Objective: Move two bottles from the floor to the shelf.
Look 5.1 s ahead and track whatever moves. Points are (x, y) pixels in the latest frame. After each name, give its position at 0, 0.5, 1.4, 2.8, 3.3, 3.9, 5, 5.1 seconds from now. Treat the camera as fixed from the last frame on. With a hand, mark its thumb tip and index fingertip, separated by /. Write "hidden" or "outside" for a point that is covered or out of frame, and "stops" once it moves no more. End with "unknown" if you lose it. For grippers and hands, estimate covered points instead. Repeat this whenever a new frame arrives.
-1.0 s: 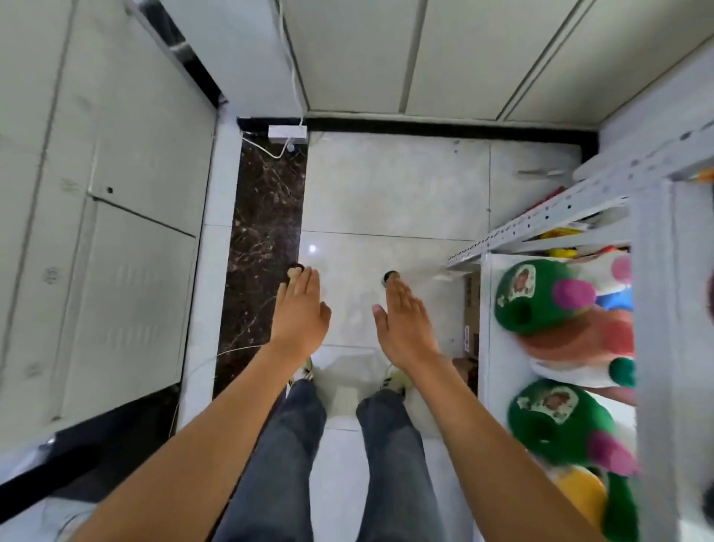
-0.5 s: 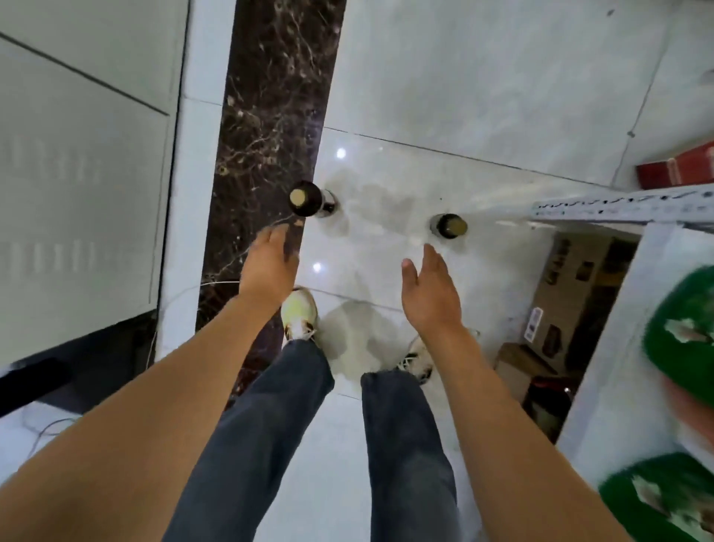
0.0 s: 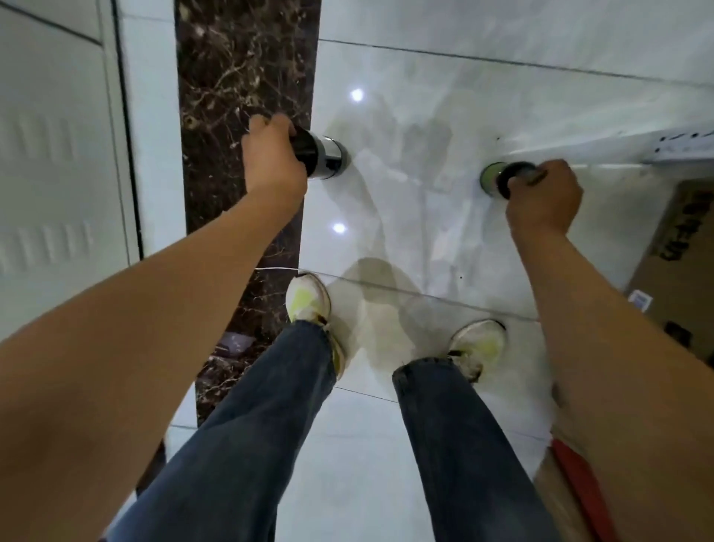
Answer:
large dark vinegar bottle with white label: (315, 154) (350, 208) hidden hidden hidden hidden hidden hidden
small dark vinegar bottle with green label: (508, 179) (462, 215) hidden hidden hidden hidden hidden hidden
left hand: (293, 161)/(288, 133) (327, 227)/(328, 199) unknown
right hand: (523, 178)/(540, 172) (479, 240)/(477, 217) unknown

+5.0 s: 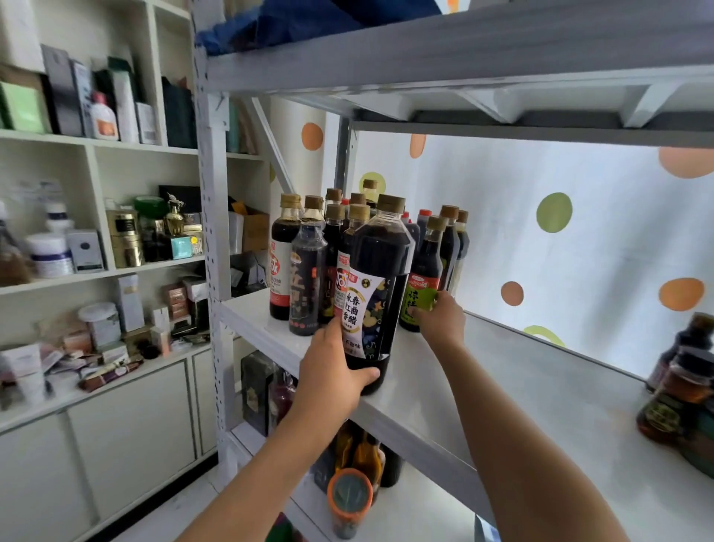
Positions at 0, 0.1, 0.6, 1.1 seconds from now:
large dark vinegar bottle with white label: (374, 296) (375, 295) (404, 278) (403, 270)
left hand: (377, 366)/(348, 318) (379, 364)/(350, 316) (410, 340)/(383, 303) (408, 324)/(379, 306)
right hand: (412, 309)/(426, 302) (413, 318)/(429, 309) (436, 348)/(438, 341) (437, 346)/(436, 351)

